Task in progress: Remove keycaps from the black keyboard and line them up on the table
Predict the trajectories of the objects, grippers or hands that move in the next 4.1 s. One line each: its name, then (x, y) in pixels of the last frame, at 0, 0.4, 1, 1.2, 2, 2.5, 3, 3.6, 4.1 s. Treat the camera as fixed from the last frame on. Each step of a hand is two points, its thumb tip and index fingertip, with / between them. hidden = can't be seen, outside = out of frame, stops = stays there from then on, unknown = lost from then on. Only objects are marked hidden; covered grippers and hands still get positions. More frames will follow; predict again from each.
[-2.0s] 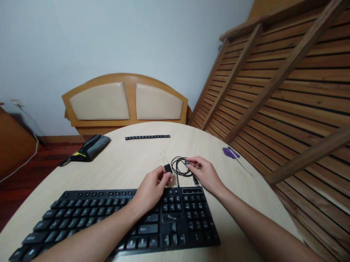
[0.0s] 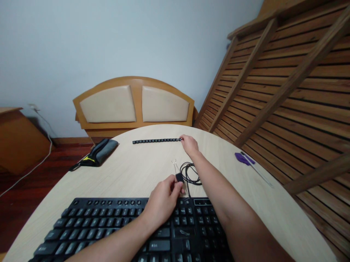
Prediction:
wire keycap puller with black handle: (179, 178) (179, 178) (179, 177) (178, 177) (179, 175) (166, 159) (159, 160) (144, 168) (148, 170)
black wired keyboard: (137, 229) (137, 229) (137, 229) (137, 229) (139, 231) (178, 216) (203, 201) (207, 203) (210, 210)
left hand: (182, 182)/(183, 191) (182, 182)/(182, 191) (182, 181)/(182, 190) (182, 181)/(182, 190) (185, 180)/(184, 189) (173, 163)/(170, 169) (167, 163)/(163, 170) (149, 172)/(149, 180) (150, 175)/(149, 183)
right hand: (180, 141)/(181, 138) (179, 141)/(181, 138) (187, 152)/(184, 139) (190, 164)/(186, 160) (195, 201)/(196, 203) (220, 190)/(218, 191) (236, 179)/(234, 181) (207, 188)/(200, 178) (196, 182)/(194, 180)

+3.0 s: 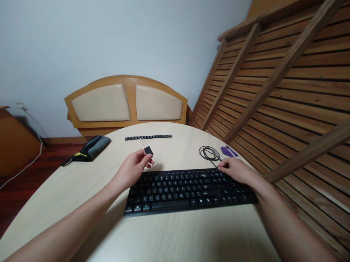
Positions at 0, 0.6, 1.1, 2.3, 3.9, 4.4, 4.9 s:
wire keycap puller with black handle: (148, 151) (135, 159) (138, 161) (138, 168) (133, 183) (140, 180) (138, 178)
black wired keyboard: (190, 189) (192, 189) (194, 192) (201, 200) stops
left hand: (155, 154)/(152, 161) (139, 163)/(139, 170) (139, 165)/(139, 173) (136, 173)/(131, 183) (131, 195)/(136, 186) (130, 197)/(135, 188) unknown
right hand: (220, 168)/(218, 171) (192, 176)/(187, 169) (181, 170)/(180, 169) (131, 173)/(131, 173) (131, 189)/(133, 188) (134, 186)/(133, 188) (135, 184)/(140, 189)

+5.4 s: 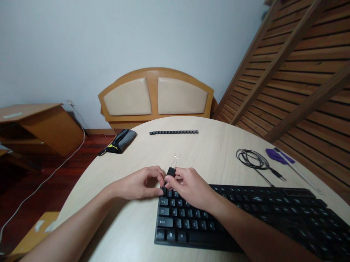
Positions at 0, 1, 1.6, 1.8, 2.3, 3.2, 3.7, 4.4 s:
wire keycap puller with black handle: (171, 172) (180, 159) (181, 158) (180, 159) (179, 160) (179, 161) (177, 163) (178, 165)
black keycap: (164, 190) (172, 177) (157, 138) (148, 133) (150, 136) stops
left hand: (164, 193)/(165, 190) (169, 179)/(174, 176) (157, 141)/(157, 138) (149, 133)/(149, 131) (149, 137)/(149, 135) (150, 137)/(149, 135) (154, 138)/(152, 130) (169, 188)/(168, 180)
right hand: (166, 177)/(164, 183) (173, 162)/(171, 167) (173, 161)/(173, 167) (173, 161)/(173, 168) (173, 162)/(173, 170) (173, 164)/(172, 170) (171, 166)/(170, 170) (171, 166)/(170, 172)

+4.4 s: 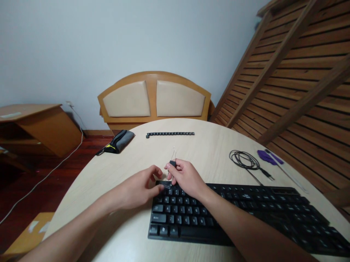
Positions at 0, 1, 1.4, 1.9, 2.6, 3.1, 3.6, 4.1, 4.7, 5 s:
wire keycap puller with black handle: (172, 164) (175, 166) (176, 163) (174, 166) (172, 167) (167, 175) (168, 174) (165, 179) (168, 170) (172, 167)
left hand: (164, 185)/(162, 179) (161, 193)/(165, 181) (162, 191)/(166, 181) (162, 191)/(165, 182) (160, 188)/(164, 183) (160, 188)/(165, 183) stops
right hand: (166, 165)/(165, 171) (169, 167)/(168, 176) (170, 161)/(166, 166) (168, 167)/(163, 170) (166, 169)/(160, 172) (163, 178)/(160, 184) (164, 177)/(164, 184) (162, 182)/(164, 186) (165, 174)/(165, 182) (167, 169)/(166, 178)

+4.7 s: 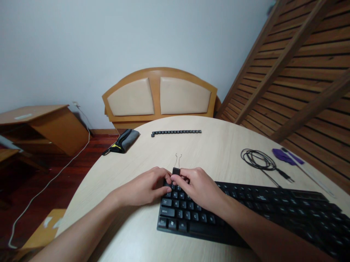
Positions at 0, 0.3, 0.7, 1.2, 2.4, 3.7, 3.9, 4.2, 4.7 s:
wire keycap puller with black handle: (176, 172) (180, 168) (184, 162) (185, 160) (186, 159) (184, 162) stops
black keycap: (174, 187) (174, 186) (175, 179) (177, 178) (177, 173) (154, 136) stops
left hand: (170, 188)/(172, 185) (170, 189)/(173, 184) (174, 182)/(177, 180) (174, 180)/(178, 173) (174, 176)/(177, 173) (156, 137)/(156, 134) stops
right hand: (173, 176)/(173, 184) (175, 171)/(174, 180) (178, 165)/(176, 174) (180, 164)/(176, 170) (180, 161)/(177, 169) (178, 164)/(175, 172) stops

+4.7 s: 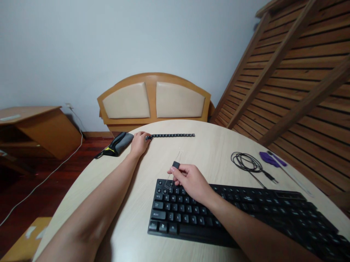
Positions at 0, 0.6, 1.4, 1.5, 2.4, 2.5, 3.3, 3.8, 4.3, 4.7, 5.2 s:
wire keycap puller with black handle: (176, 165) (176, 166) (175, 169) (175, 170) (176, 170) (176, 170) (174, 176) (174, 174) (170, 181) (169, 184) (173, 173)
left hand: (150, 140)/(151, 136) (164, 150)/(164, 148) (168, 201)/(171, 189) (169, 201)/(171, 189) (168, 193)/(171, 189) (168, 193)/(171, 189) (167, 193)/(173, 186) (167, 193)/(172, 185) (166, 193)/(169, 189) (166, 192)/(170, 190) (168, 192)/(172, 185)
right hand: (170, 168)/(168, 176) (170, 168)/(166, 168) (169, 172)/(166, 175) (168, 173)/(166, 177) (170, 169)/(167, 178) (170, 169)/(166, 178) (167, 176)/(168, 186) (168, 175)/(168, 187) (165, 182)/(166, 191) (164, 184)/(165, 191) (169, 175)/(169, 186)

